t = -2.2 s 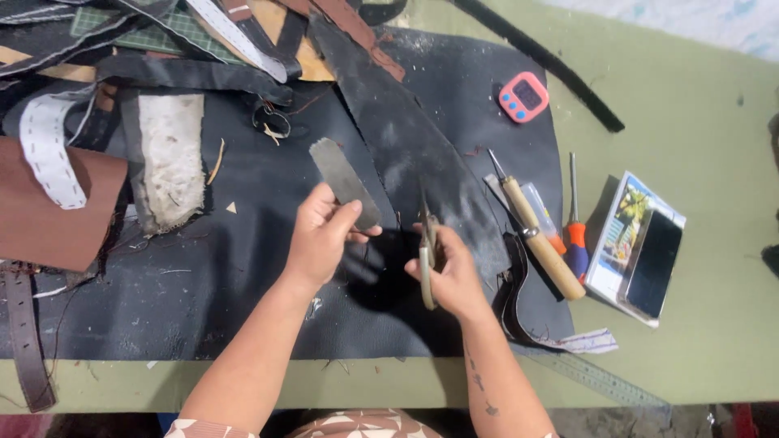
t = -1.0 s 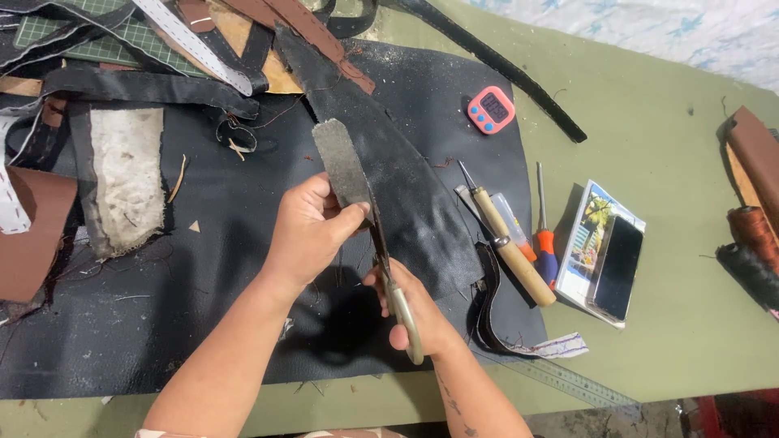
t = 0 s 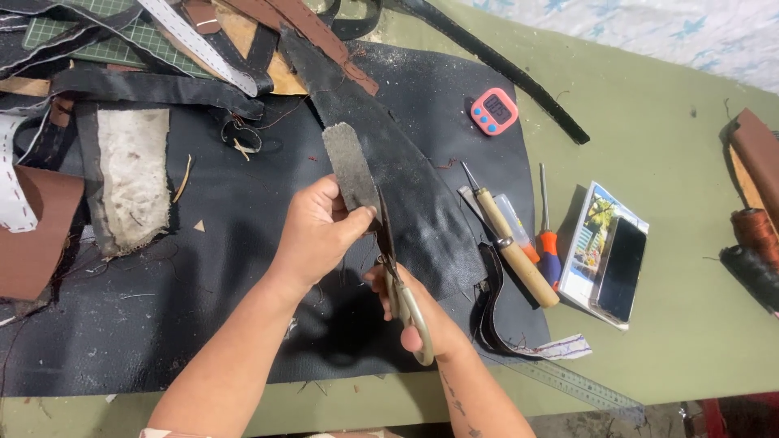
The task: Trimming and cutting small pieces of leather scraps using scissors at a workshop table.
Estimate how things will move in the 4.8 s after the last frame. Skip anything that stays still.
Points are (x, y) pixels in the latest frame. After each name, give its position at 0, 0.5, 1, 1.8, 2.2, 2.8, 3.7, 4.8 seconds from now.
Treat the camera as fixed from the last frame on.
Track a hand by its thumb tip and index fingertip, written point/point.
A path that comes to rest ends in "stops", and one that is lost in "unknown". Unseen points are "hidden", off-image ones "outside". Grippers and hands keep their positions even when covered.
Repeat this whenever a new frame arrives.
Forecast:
short black and grey leather strip: (353, 172) (353, 169) (350, 169) (341, 181) (367, 202) stops
large metal scissors: (393, 269) (393, 270) (393, 269) (384, 267) (396, 271) (397, 272) (398, 267) (432, 263)
left hand: (375, 207)/(377, 199) (376, 209)/(377, 199) (376, 210)/(374, 201) (349, 192)/(352, 192) (367, 213)/(370, 218) (372, 213)/(370, 223) (371, 212)/(369, 224) (369, 205)/(381, 204)
right hand: (425, 354)/(369, 279) (416, 344)/(376, 293) (403, 319)/(378, 298) (395, 324)/(367, 288) (416, 339)/(368, 270) (425, 342)/(374, 292) (398, 307)/(377, 303) (395, 275)/(392, 260)

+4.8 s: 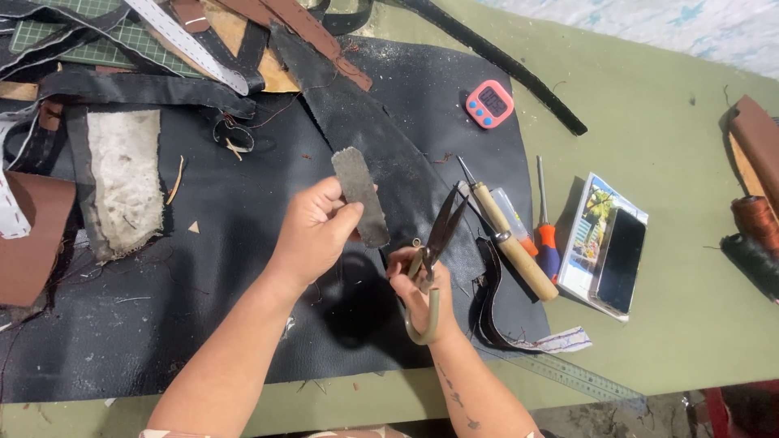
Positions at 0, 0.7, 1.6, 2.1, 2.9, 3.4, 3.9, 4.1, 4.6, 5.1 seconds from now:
short black and grey leather strip: (362, 197) (383, 218) (392, 229) (338, 171) (384, 195) (396, 238) (401, 237) (415, 224) (390, 238) (323, 205)
large metal scissors: (430, 258) (442, 255) (444, 255) (414, 254) (434, 249) (484, 244) (486, 248) (495, 247) (474, 248) (408, 265)
left hand: (365, 201)/(377, 200) (379, 229)/(370, 241) (395, 260)/(400, 256) (360, 204)/(367, 200) (359, 228)/(368, 222) (360, 250)/(385, 247) (363, 225)/(375, 199) (382, 229)/(383, 204) (421, 248)/(420, 241) (364, 203)/(362, 200)
right hand: (393, 271)/(390, 257) (402, 265)/(405, 248) (405, 262)/(410, 250) (383, 278)/(381, 256) (403, 262)/(400, 247) (440, 250)/(442, 236) (438, 253)/(442, 238) (450, 248)/(455, 235) (430, 256)/(432, 239) (374, 324)/(373, 264)

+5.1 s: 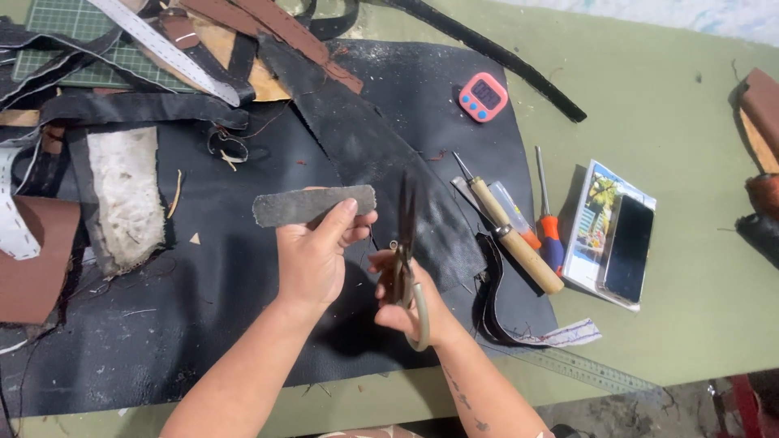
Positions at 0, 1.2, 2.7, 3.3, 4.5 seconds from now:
short black and grey leather strip: (314, 206) (330, 219) (333, 222) (322, 210) (325, 209)
left hand: (355, 201)/(353, 198) (363, 213)/(357, 220) (366, 215)/(363, 218) (359, 210)/(363, 214) (368, 212)/(372, 215)
right hand: (373, 321)/(371, 262) (406, 335)/(373, 277) (420, 338)/(386, 290) (408, 328)/(383, 295) (409, 332)/(364, 265)

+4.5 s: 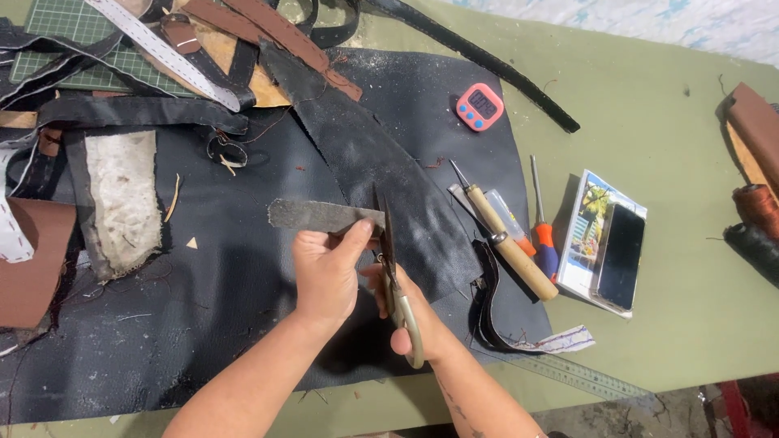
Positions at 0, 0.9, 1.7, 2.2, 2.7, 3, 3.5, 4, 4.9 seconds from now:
short black and grey leather strip: (326, 217) (335, 227) (324, 226) (313, 208) (316, 191) (323, 190) (336, 197) (333, 201) (384, 230)
large metal scissors: (392, 270) (397, 267) (392, 278) (385, 281) (373, 286) (379, 282) (381, 283) (380, 285) (458, 253)
left hand: (369, 221)/(373, 223) (374, 226)/(362, 235) (367, 230)/(356, 237) (357, 229)/(348, 227) (341, 229)/(339, 217) (353, 224)/(353, 219) (362, 235)/(364, 229) (358, 233)/(353, 234) (409, 256)/(406, 262)
right hand: (410, 341)/(363, 273) (416, 342)/(365, 263) (425, 351)/(368, 298) (417, 348)/(369, 309) (398, 348)/(365, 319) (413, 347)/(357, 298) (415, 350)/(357, 276) (416, 339)/(362, 316) (406, 272)/(413, 259)

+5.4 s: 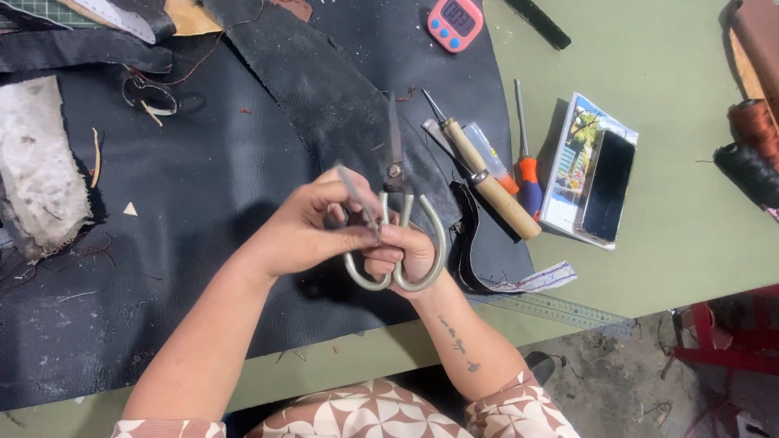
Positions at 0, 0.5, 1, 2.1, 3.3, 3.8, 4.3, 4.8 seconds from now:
short black and grey leather strip: (359, 198) (256, 173) (254, 167) (262, 185) (274, 192) (265, 187) (252, 190) (263, 196)
large metal scissors: (396, 192) (368, 213) (364, 221) (348, 229) (356, 229) (353, 231) stops
left hand: (380, 241)/(385, 210) (314, 167)/(302, 165) (316, 172)/(303, 137) (306, 170)/(299, 185) (321, 177)/(304, 198) (314, 177)/(296, 193) (302, 168)/(298, 175) (313, 174)/(307, 183)
right hand: (379, 229)/(377, 221) (338, 282)/(337, 222) (341, 306)/(336, 214) (366, 315)/(315, 236) (393, 315)/(342, 256) (394, 301)/(342, 261) (386, 317)/(323, 246) (376, 313)/(342, 262)

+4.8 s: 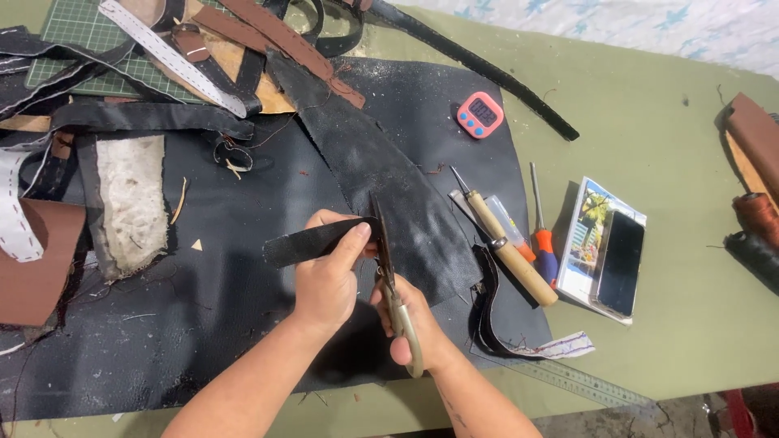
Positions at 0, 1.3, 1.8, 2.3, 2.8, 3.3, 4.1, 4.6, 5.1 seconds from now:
short black and grey leather strip: (320, 241) (312, 236) (306, 210) (310, 216) (321, 215) (322, 218) (316, 218) (313, 212) (337, 221)
large metal scissors: (388, 280) (391, 278) (385, 285) (384, 290) (385, 286) (387, 285) (382, 293) (406, 276) (421, 273)
left hand: (363, 226)/(357, 234) (358, 227)/(351, 233) (356, 225)/(361, 226) (357, 228)/(362, 221) (366, 237)/(372, 234) (366, 238)/(375, 234) (358, 248)/(366, 239) (361, 234)/(358, 222) (376, 244)/(383, 218)
right hand: (409, 350)/(376, 306) (413, 337)/(367, 296) (374, 338)/(370, 277) (398, 352)/(355, 285) (426, 345)/(363, 307) (432, 347)/(365, 305) (425, 350)/(374, 324) (414, 309)/(373, 296) (390, 287)/(389, 278)

